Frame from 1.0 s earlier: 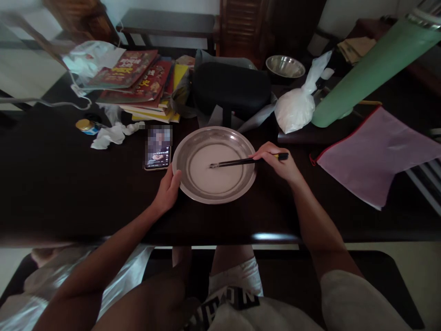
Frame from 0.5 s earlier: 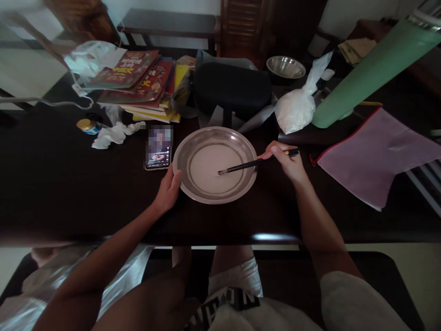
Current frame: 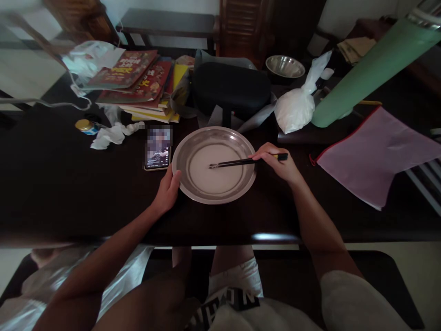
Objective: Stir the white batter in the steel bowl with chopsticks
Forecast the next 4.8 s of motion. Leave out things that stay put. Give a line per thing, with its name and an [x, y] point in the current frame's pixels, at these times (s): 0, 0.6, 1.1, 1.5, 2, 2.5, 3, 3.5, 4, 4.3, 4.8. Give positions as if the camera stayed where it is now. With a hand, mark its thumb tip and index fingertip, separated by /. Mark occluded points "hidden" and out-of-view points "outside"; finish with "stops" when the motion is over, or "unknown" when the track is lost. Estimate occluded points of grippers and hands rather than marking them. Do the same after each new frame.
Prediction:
pair of black chopsticks: [249, 161] [249, 164] [258, 160] [260, 160] [249, 162] [249, 159] [258, 157] [253, 165] [251, 159] [248, 163] [260, 161]
left hand: [180, 170]/[185, 161] [180, 170]/[186, 161] [180, 170]/[185, 160] [179, 169]/[184, 161] [176, 166]/[185, 164] [177, 150]/[184, 157] [175, 153]/[183, 159] [174, 153]/[182, 160] [174, 154]/[181, 161] [174, 153]/[181, 160] [174, 160]/[179, 163]
right hand: [262, 154]/[255, 160] [263, 153]/[255, 161] [270, 147]/[259, 158] [269, 147]/[260, 159] [262, 148]/[255, 158] [262, 146]/[256, 156] [270, 141]/[262, 154] [268, 148]/[261, 157] [267, 149]/[260, 159] [265, 151]/[257, 160] [272, 145]/[263, 158]

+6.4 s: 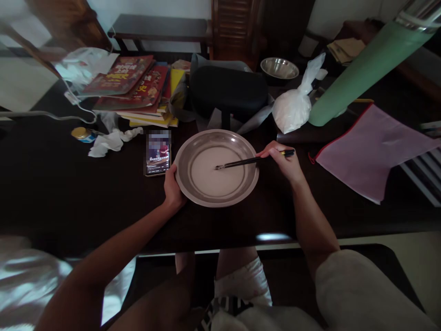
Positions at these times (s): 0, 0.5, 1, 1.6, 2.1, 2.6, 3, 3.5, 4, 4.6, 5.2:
pair of black chopsticks: [255, 160] [261, 164] [260, 158] [256, 162] [264, 162] [255, 160] [260, 159] [257, 165] [261, 158] [260, 159] [255, 159]

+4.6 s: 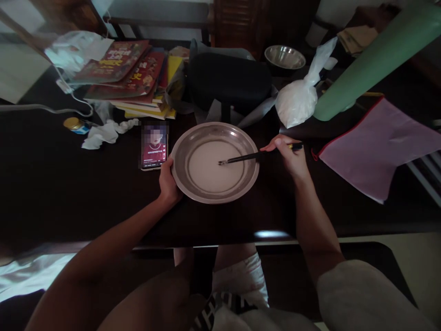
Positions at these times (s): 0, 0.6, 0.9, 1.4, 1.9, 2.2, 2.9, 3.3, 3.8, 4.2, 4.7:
pair of black chopsticks: [260, 154] [256, 155] [253, 157] [262, 158] [252, 157] [252, 159] [251, 160] [258, 155] [256, 162] [251, 159] [261, 156]

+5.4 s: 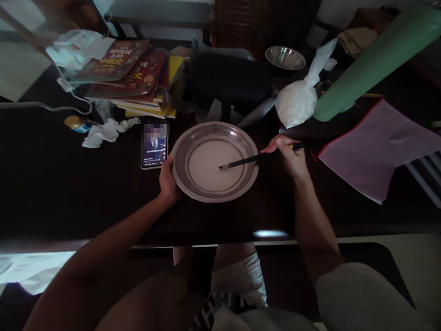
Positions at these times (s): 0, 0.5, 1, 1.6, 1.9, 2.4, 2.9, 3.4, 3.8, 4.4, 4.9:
pair of black chopsticks: [261, 157] [249, 159] [260, 156] [254, 155] [250, 157] [260, 159] [249, 159] [261, 155] [259, 160] [259, 155] [251, 162]
right hand: [272, 140]/[263, 153] [266, 146]/[259, 156] [271, 141]/[263, 153] [267, 144]/[260, 154] [265, 146]/[258, 155] [270, 142]/[262, 154] [265, 147]/[258, 156] [271, 141]/[263, 153] [270, 142]/[262, 154] [269, 142]/[261, 153] [267, 145]/[260, 157]

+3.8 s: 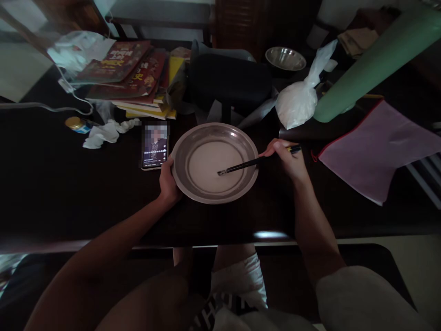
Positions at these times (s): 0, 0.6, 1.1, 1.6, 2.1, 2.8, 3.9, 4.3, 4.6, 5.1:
pair of black chopsticks: [259, 161] [259, 156] [251, 163] [259, 156] [256, 162] [252, 163] [250, 160] [254, 156] [249, 160] [262, 157]

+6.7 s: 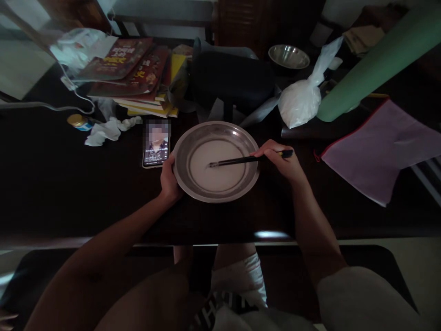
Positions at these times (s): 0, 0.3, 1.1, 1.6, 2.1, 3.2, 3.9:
pair of black chopsticks: [251, 159] [251, 163] [255, 155] [263, 160] [250, 159] [256, 155] [258, 155]
right hand: [266, 149]/[258, 156] [266, 148]/[257, 156] [267, 147]/[258, 154] [275, 142]/[263, 153] [266, 149]/[258, 157] [268, 146]/[259, 154] [271, 145]/[261, 153]

